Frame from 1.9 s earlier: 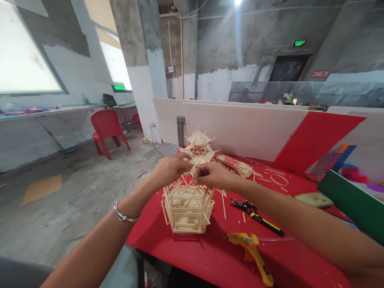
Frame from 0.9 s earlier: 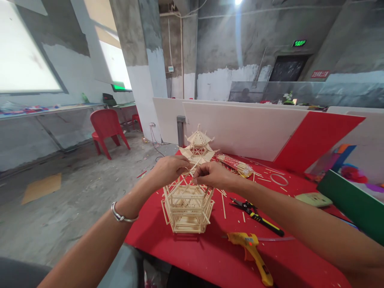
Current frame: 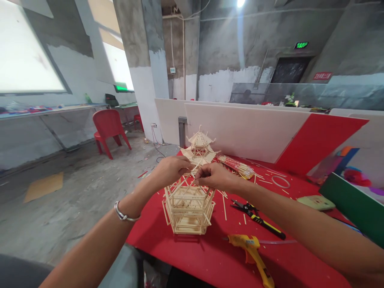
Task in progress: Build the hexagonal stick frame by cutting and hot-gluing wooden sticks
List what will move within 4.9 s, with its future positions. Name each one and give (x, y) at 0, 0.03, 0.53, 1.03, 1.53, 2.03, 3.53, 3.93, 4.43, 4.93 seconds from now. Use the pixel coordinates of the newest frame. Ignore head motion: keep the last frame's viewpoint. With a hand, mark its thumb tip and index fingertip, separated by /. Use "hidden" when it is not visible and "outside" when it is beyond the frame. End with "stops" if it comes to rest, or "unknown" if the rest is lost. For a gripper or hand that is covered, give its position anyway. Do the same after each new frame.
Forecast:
short wooden stick: (194, 170) (194, 170) (194, 170) (194, 170) (186, 172) (263, 219) (261, 189) (265, 188) (275, 193) (277, 193)
black and yellow cutting pliers: (253, 214) (253, 214) (253, 214) (253, 214) (253, 214) (253, 214) (267, 212) (267, 213) (271, 214) (272, 215)
left hand: (187, 169)/(192, 172) (187, 169)/(192, 173) (187, 169)/(192, 173) (188, 168)/(193, 172) (181, 165)/(184, 173) (232, 223)/(237, 224) (256, 200)/(254, 204) (258, 200)/(259, 205) (269, 206)/(270, 218) (275, 207)/(271, 217)
right hand: (196, 184)/(198, 183) (196, 184)/(198, 183) (196, 184)/(197, 182) (196, 184)/(198, 183) (193, 180)/(196, 180) (295, 192)/(275, 189) (280, 229)/(268, 204) (278, 228)/(266, 204) (284, 233)/(268, 213) (289, 238)/(267, 209)

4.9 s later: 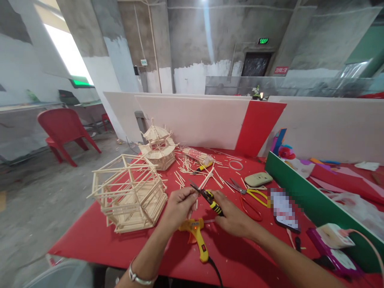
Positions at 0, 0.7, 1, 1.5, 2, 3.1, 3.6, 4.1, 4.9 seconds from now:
short wooden stick: (205, 180) (202, 181) (203, 181) (202, 182) hidden hidden (172, 155) (113, 188) (109, 189)
black and yellow cutting pliers: (211, 200) (209, 200) (210, 201) (210, 203) (212, 198) (203, 204) stops
right hand: (220, 218)/(206, 195) (221, 219)/(207, 198) (220, 219)/(207, 194) (220, 220)/(206, 198) (220, 210)/(209, 197) (180, 160)/(183, 157) (167, 157)/(173, 148) (119, 188)/(121, 189) (122, 188)/(120, 190)

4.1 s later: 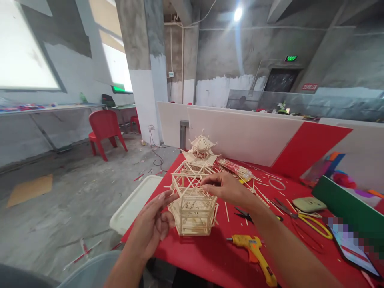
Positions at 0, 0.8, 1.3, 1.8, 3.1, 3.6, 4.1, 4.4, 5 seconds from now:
short wooden stick: (196, 187) (192, 188) (193, 188) (194, 187) (195, 186) (194, 186) (203, 182) (209, 220) (243, 240)
left hand: (166, 196)/(171, 193) (180, 186)/(191, 185) (181, 188)/(187, 186) (182, 187)/(192, 185) (182, 187)/(196, 183) (181, 187)/(194, 183) (158, 207)/(157, 198) (209, 226)/(202, 217) (250, 235)/(243, 229)
right hand: (204, 188)/(201, 189) (204, 188)/(199, 190) (204, 190)/(198, 191) (209, 190)/(201, 191) (210, 188)/(202, 189) (210, 188)/(202, 189) (215, 187)/(207, 187) (219, 243)/(208, 241) (256, 252)/(261, 237)

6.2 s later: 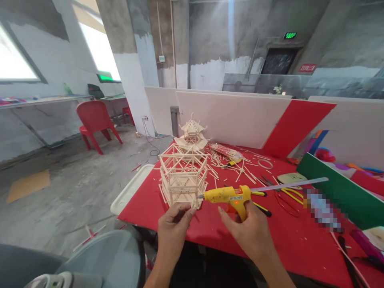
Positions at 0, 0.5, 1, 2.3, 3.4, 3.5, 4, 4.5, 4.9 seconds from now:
short wooden stick: (196, 199) (188, 202) (188, 202) (182, 207) (195, 198) (193, 195) (189, 192) (190, 191) (183, 199)
yellow hot glue gun: (232, 197) (226, 196) (226, 196) (227, 207) (232, 148) (233, 149) (232, 153) (233, 157) (236, 161)
left hand: (194, 209)/(191, 207) (189, 209)/(188, 208) (191, 207)/(188, 208) (179, 201)/(177, 201) (195, 193)/(195, 193) (192, 190)/(193, 189) (189, 184)/(184, 184) (190, 188)/(190, 182) (178, 195)/(185, 191)
right hand: (222, 208)/(234, 208) (224, 208)/(229, 208) (223, 207)/(228, 206) (229, 216)/(232, 214) (231, 160)/(236, 154) (232, 161)/(236, 155) (233, 165)/(237, 161) (234, 169)/(237, 166) (237, 173)/(241, 170)

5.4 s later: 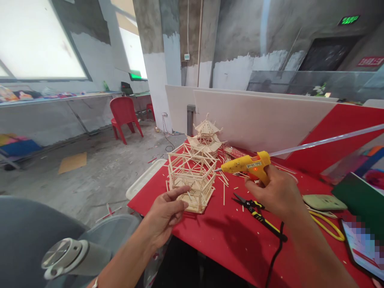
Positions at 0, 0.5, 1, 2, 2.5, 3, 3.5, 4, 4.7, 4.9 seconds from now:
short wooden stick: (186, 198) (190, 189) (189, 176) (193, 175) stops
yellow hot glue gun: (251, 165) (247, 165) (243, 166) (240, 163) (235, 160) (233, 158) (224, 151) (214, 148) (212, 149) (211, 149)
left hand: (190, 204)/(190, 189) (190, 191)/(195, 182) (185, 179)/(196, 168) (184, 175)/(200, 167) stops
right hand: (249, 178)/(255, 176) (246, 179)/(251, 177) (242, 177)/(247, 175) (239, 175)/(244, 175) (235, 172)/(239, 171) (232, 169)/(237, 167) (227, 162)/(229, 157) (220, 157)/(222, 152) (219, 156)/(218, 153) (219, 156)/(218, 154)

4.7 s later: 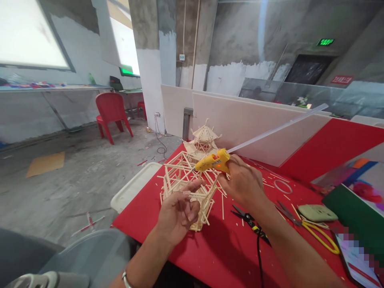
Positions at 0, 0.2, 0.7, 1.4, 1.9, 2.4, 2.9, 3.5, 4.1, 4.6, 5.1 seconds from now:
yellow hot glue gun: (217, 162) (216, 161) (229, 162) (229, 169) (230, 169) (230, 169) (229, 170) (246, 170) (285, 238) (265, 254) (269, 263)
left hand: (190, 194)/(201, 180) (190, 194)/(201, 180) (190, 194)/(202, 182) (189, 196)/(203, 182) (187, 193)/(201, 182) (189, 194)/(201, 183) (189, 194)/(200, 183) (189, 194)/(201, 184) (178, 241)/(179, 218) (234, 262)/(228, 254) (237, 261)/(231, 246)
right hand: (225, 170)/(223, 166) (225, 171)/(224, 167) (235, 174)/(236, 167) (243, 179)/(242, 174) (243, 180)/(241, 174) (243, 180)/(238, 171) (241, 180)/(238, 171) (253, 183)/(247, 171) (278, 257)/(282, 253) (274, 276)/(270, 262) (269, 276)/(268, 253)

